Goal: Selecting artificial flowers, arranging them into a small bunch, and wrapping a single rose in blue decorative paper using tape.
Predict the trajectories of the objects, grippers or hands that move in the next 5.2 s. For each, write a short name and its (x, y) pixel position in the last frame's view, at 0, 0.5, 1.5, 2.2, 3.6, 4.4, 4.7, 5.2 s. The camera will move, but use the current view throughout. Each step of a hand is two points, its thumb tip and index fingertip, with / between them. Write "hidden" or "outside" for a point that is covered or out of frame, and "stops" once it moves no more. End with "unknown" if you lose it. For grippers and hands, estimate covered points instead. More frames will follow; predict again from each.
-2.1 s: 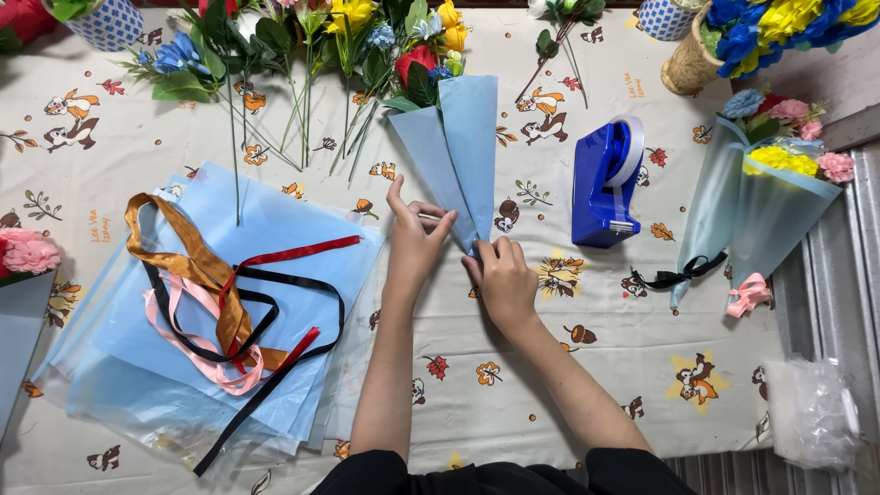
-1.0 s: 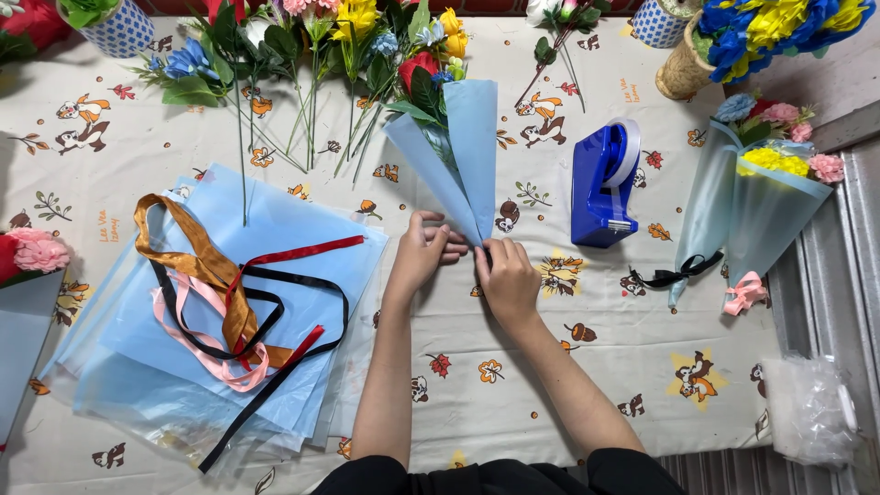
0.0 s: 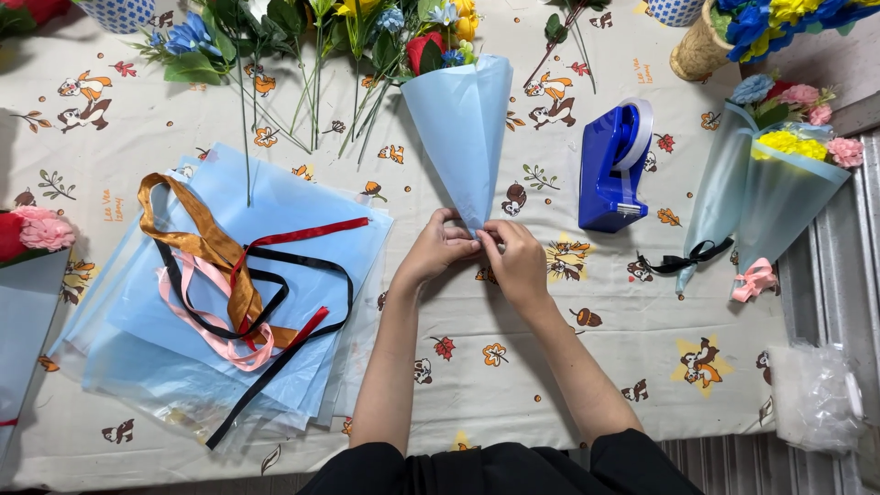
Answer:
flower bouquet in blue paper cone: (459, 121) (455, 130) (461, 137) stops
left hand: (477, 248)/(460, 215) (481, 254)/(457, 215) (450, 208)/(452, 206) (416, 195)/(428, 197) (411, 199)/(425, 199) (421, 196)/(432, 198) (434, 202)/(441, 203) (441, 203)/(442, 199)
right hand: (480, 232)/(486, 231) (482, 240)/(485, 237) (483, 248)/(487, 245) stops

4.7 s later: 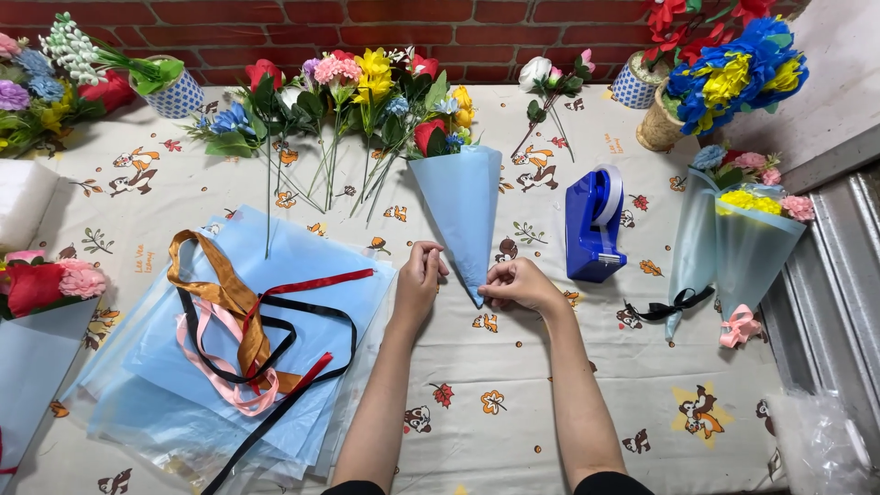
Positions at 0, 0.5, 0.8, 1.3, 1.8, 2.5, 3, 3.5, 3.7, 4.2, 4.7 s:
left hand: (434, 251)/(440, 252) (440, 252)/(441, 249) (468, 286)/(467, 288) (476, 303)/(467, 285) (475, 305)/(465, 282) (478, 303)/(469, 282) (479, 305)/(470, 279) (478, 295)/(468, 301) stops
right hand: (480, 296)/(483, 291) (482, 295)/(484, 291) (482, 289)/(483, 286) (475, 289)/(477, 282) (472, 283)/(477, 275) (477, 284)/(484, 265) (475, 284)/(486, 269) (478, 287)/(491, 275) (479, 287)/(491, 275) (479, 288)/(485, 274) (479, 288)/(481, 264)

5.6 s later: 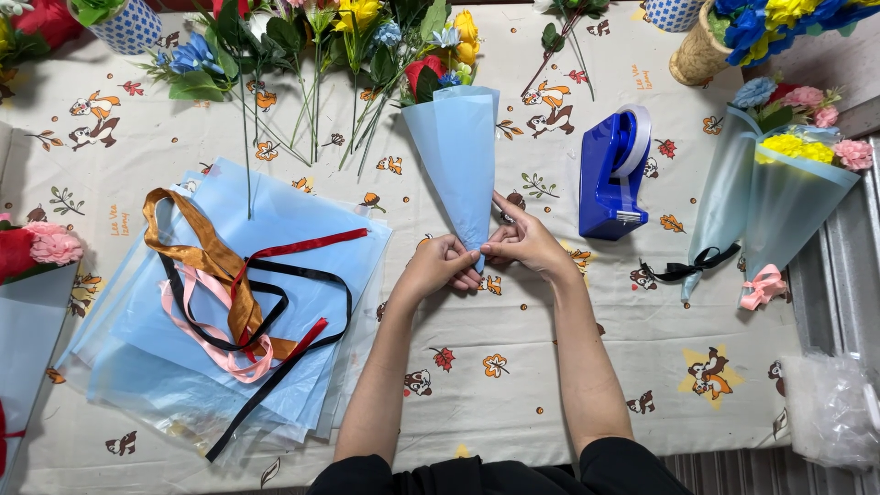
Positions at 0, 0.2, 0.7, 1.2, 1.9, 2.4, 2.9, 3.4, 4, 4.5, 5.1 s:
flower bouquet in blue paper cone: (455, 150) (455, 151) (461, 161) (466, 177) (464, 179) (467, 175) (471, 176) (471, 176) (465, 164) (461, 155) (457, 156)
left hand: (481, 255)/(473, 262) (481, 258)/(473, 265) (455, 121)/(442, 94) (476, 144)/(464, 137) (477, 144)/(460, 142) (477, 145)/(461, 139) (474, 139)/(455, 141) (404, 124)/(404, 129) (485, 269)/(479, 240) (486, 257)/(496, 243) (486, 255)/(494, 245)
right hand: (485, 251)/(492, 195) (486, 251)/(492, 196) (487, 264)/(488, 204) (492, 282)/(496, 222) (487, 134)/(493, 116) (504, 128)/(512, 116) (495, 260)/(512, 224) (502, 258)/(517, 228) (496, 245)/(515, 213) (493, 239)/(517, 209) (492, 238)/(500, 227)

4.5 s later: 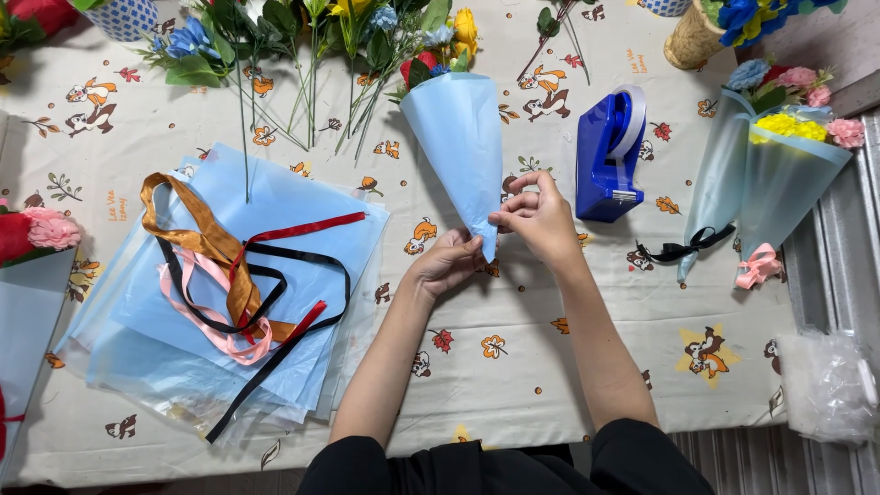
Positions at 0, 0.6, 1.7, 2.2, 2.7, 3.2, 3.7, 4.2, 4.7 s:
flower bouquet in blue paper cone: (458, 135) (455, 137) (453, 141) (454, 140) (460, 147) (461, 159) stops
left hand: (484, 237)/(494, 224) (484, 235)/(492, 226) (488, 241)/(494, 224) (494, 239)/(498, 221) (503, 248)/(489, 231) (461, 183)/(452, 189) (487, 120)/(464, 97) (485, 123)/(476, 93) (425, 136)/(422, 133)
right hand: (491, 217)/(514, 188) (490, 217)/(498, 207) (491, 226)/(490, 205) (488, 264)/(499, 218) (502, 265)/(510, 233) (499, 273)/(502, 255) (488, 278)/(494, 265) (491, 277)/(493, 267) (490, 269)/(498, 262)

